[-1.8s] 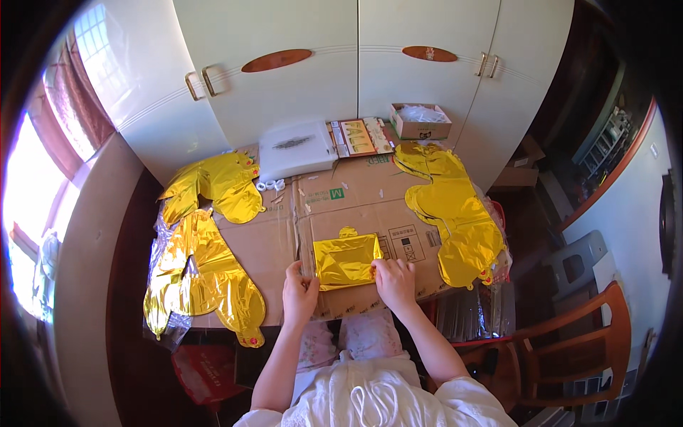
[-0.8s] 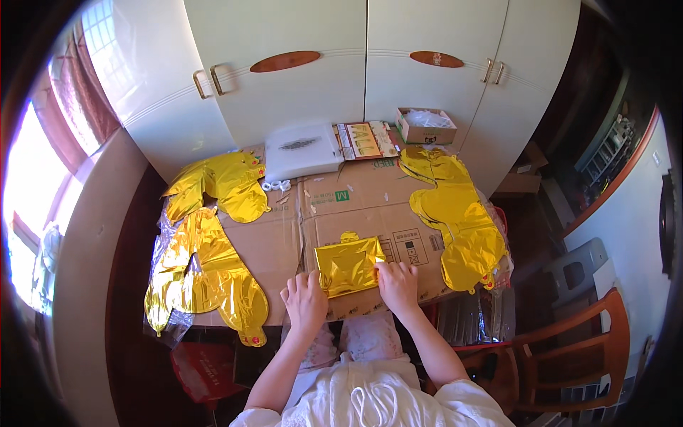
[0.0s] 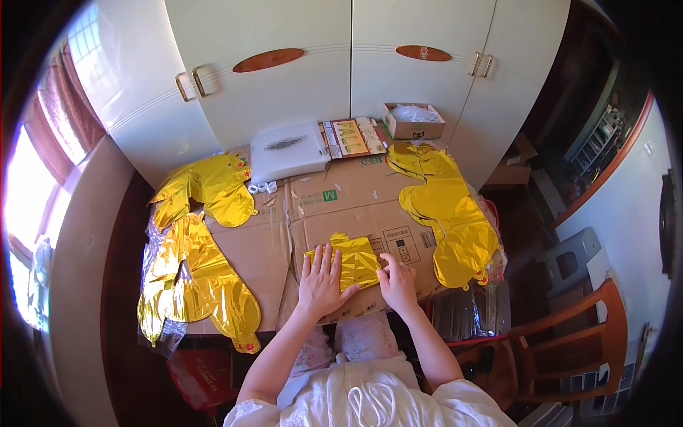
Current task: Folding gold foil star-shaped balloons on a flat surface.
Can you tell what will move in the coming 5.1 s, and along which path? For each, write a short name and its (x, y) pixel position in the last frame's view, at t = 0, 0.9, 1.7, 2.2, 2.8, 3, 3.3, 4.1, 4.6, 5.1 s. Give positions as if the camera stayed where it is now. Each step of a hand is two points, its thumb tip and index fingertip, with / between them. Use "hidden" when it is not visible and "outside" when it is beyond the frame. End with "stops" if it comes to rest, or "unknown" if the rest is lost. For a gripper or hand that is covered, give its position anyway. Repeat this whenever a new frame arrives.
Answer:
folded gold foil balloon bundle: (343, 265) (345, 263) (346, 263) (340, 262) (357, 262) stops
left hand: (358, 285)/(335, 249) (358, 287)/(344, 252) (358, 286)/(346, 252) (359, 284)/(337, 253) (334, 277)/(336, 265) (328, 248)/(324, 237) (324, 259)/(318, 254) (330, 247)/(323, 235) (328, 251)/(323, 238) (355, 292)/(351, 260)
right hand: (379, 270)/(383, 255) (391, 277)/(382, 275) (375, 267)/(376, 250) (368, 281)/(365, 267) (364, 267)/(371, 242) (353, 302)/(361, 265) (365, 300)/(358, 267) (368, 298)/(357, 280) (357, 297)/(353, 277) (350, 296)/(349, 281)

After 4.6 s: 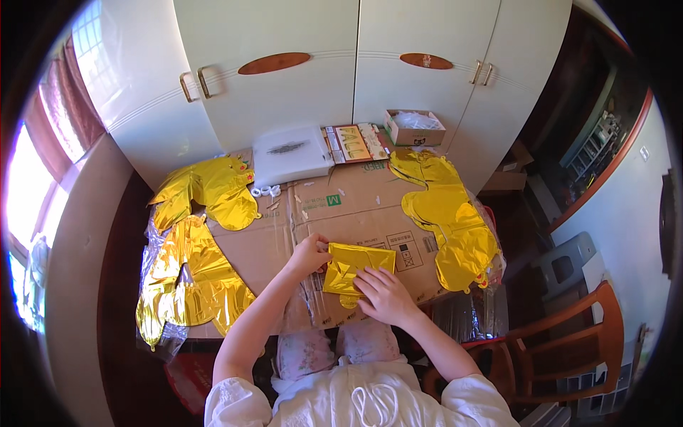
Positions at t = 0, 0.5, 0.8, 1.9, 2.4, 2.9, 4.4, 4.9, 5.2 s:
left hand: (332, 256)/(327, 243) (359, 296)/(355, 265) (363, 295)/(356, 260) (348, 285)/(331, 247) (367, 291)/(350, 249) (305, 270)/(316, 255) (330, 254)/(332, 249) (330, 262)/(331, 264) (328, 264)/(329, 266)
right hand: (362, 301)/(358, 281) (355, 300)/(353, 285) (356, 302)/(354, 291) (358, 287)/(370, 247) (360, 292)/(372, 248) (359, 293)/(368, 250) (365, 294)/(362, 253) unknown

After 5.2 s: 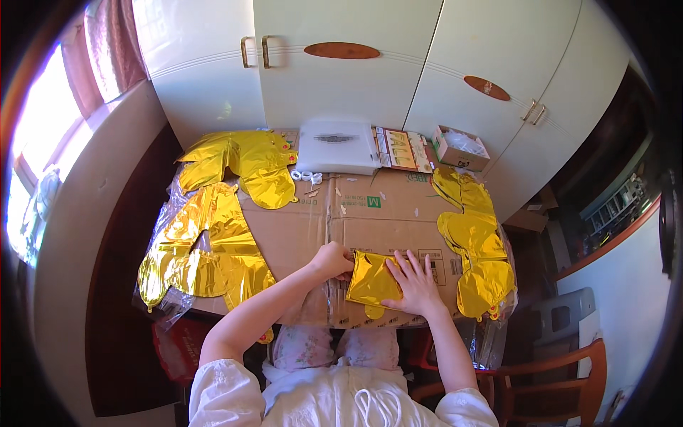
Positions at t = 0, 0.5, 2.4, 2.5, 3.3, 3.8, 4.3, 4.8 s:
folded gold foil balloon bundle: (380, 281) (380, 281) (377, 297) (378, 302) (378, 268) stops
left hand: (353, 264)/(352, 265) (353, 274)/(352, 275) (330, 318)/(331, 296) (332, 321)/(333, 299) (374, 330)/(374, 296) (349, 313)/(352, 289) (332, 308)/(341, 280) (337, 311)/(344, 281)

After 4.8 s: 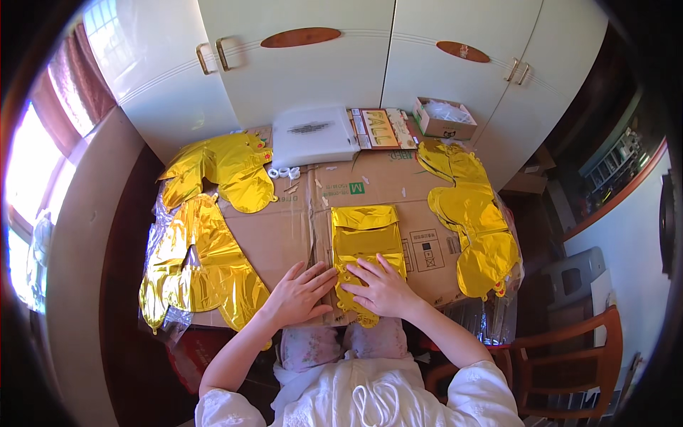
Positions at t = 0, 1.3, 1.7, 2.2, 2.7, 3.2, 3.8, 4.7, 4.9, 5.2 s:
left hand: (332, 308)/(336, 275) (329, 281)/(331, 259) (326, 278)/(333, 255) (325, 286)/(333, 261) (324, 312)/(333, 287) (329, 299)/(334, 281) (380, 294)/(391, 264) (382, 296)/(395, 271) (381, 295)/(394, 271) (379, 286)/(391, 265)
right hand: (355, 300)/(344, 285) (344, 304)/(336, 291) (344, 305)/(335, 288) (344, 306)/(340, 281) (344, 304)/(342, 281) (401, 281)/(396, 268) (410, 272)/(402, 263) (413, 282)/(403, 276) (414, 289)/(404, 282) (404, 296)/(397, 275)

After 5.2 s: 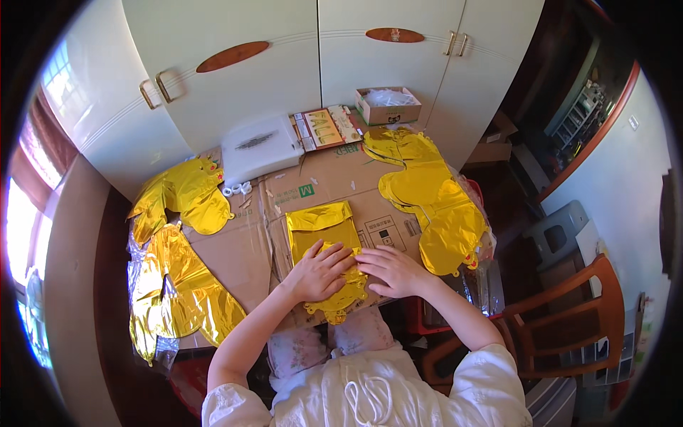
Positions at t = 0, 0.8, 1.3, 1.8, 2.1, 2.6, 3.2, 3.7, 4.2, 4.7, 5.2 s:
folded gold foil balloon bundle: (328, 258) (330, 289) (328, 288) (321, 268) (322, 269) (323, 272) (323, 277) stops
left hand: (345, 281)/(353, 259) (309, 330)/(318, 312) (311, 323)/(316, 313) (301, 294)/(296, 291) (304, 294)/(287, 276) (307, 297)/(288, 275) (311, 303)/(290, 280) (317, 278)/(312, 275) (309, 277)/(308, 269) (309, 289)/(315, 279) (317, 292)/(318, 273)
right hand: (373, 287)/(361, 267) (375, 305)/(363, 301) (373, 293)/(362, 292) (357, 271)/(361, 268) (356, 266)/(358, 251) (357, 269)/(359, 253) (361, 284)/(364, 270) stops

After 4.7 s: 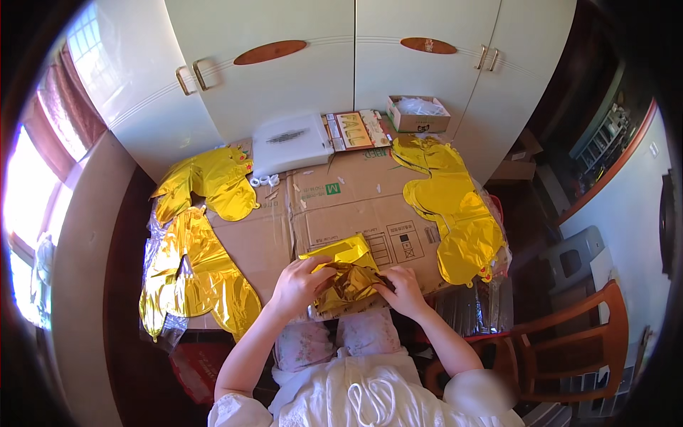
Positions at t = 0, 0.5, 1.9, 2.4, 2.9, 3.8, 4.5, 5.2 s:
left hand: (326, 283)/(332, 274) (333, 287)/(336, 269) (319, 271)/(315, 268) (319, 270)/(314, 268) (318, 270)/(312, 268) (376, 318)/(359, 281) (342, 310)/(326, 289) (313, 297)/(306, 294)
right hand: (375, 286)/(379, 275) (375, 286)/(379, 274) (370, 278)/(380, 273) (368, 273)/(373, 267) (366, 273)/(372, 268) (370, 274)/(358, 267) stops

